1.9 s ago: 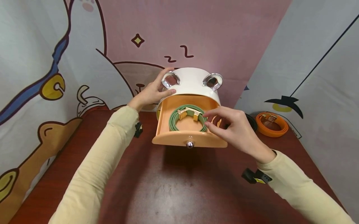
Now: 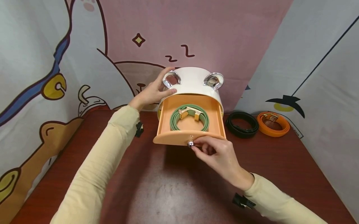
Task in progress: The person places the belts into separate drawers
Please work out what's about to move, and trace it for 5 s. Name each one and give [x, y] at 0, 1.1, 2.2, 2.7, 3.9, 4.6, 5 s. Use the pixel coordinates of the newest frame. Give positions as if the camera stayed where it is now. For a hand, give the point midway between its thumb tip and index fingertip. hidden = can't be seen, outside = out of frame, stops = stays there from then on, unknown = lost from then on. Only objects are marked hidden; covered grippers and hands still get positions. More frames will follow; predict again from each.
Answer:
peach drawer with silver knob: [191, 138] [189, 134] [190, 123] [190, 120] [190, 112] [190, 107] [191, 106]
right hand: [197, 147] [196, 143] [197, 129] [197, 126] [196, 117] [197, 111] [197, 109]

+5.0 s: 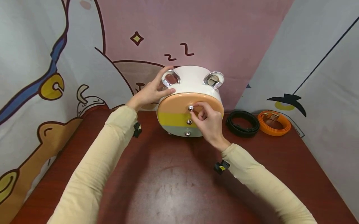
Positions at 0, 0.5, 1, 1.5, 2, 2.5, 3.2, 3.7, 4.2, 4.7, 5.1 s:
right hand: [197, 109] [196, 108] [196, 108] [196, 107] [197, 109] [199, 119] [195, 126] stops

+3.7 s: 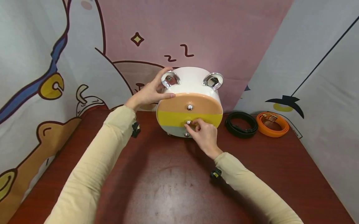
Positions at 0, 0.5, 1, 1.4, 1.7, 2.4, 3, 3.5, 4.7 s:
yellow drawer with silver knob: [188, 120] [189, 120] [188, 123] [188, 123] [188, 123] [188, 123] [189, 124] [189, 125] [188, 130]
right hand: [193, 126] [192, 124] [192, 127] [192, 126] [192, 126] [192, 126] [193, 127] [193, 128] [192, 134]

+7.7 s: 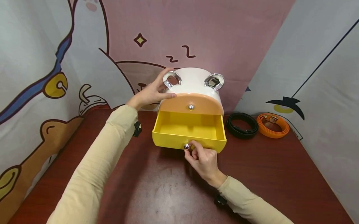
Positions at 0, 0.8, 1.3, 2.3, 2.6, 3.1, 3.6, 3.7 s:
yellow drawer with silver knob: [188, 143] [188, 144] [189, 148] [188, 154] stops
right hand: [192, 147] [193, 146] [194, 151] [193, 157] [193, 159] [197, 155] [224, 126] [226, 123]

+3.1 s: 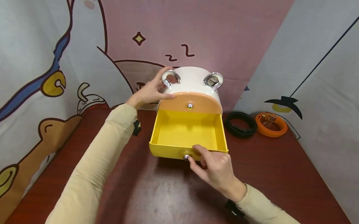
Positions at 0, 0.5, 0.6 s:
right hand: [196, 154] [223, 125] [225, 122]

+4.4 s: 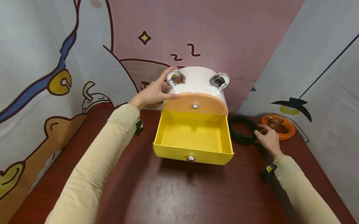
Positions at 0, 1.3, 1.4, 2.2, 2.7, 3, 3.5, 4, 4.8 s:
coiled black belt: [243, 129] [245, 131] [245, 131] [246, 138] [247, 137] [248, 132] [252, 128] [255, 123] [260, 115]
right hand: [261, 128] [263, 129] [263, 129] [262, 129] [262, 126] [266, 123] [270, 118] [274, 111] [279, 102]

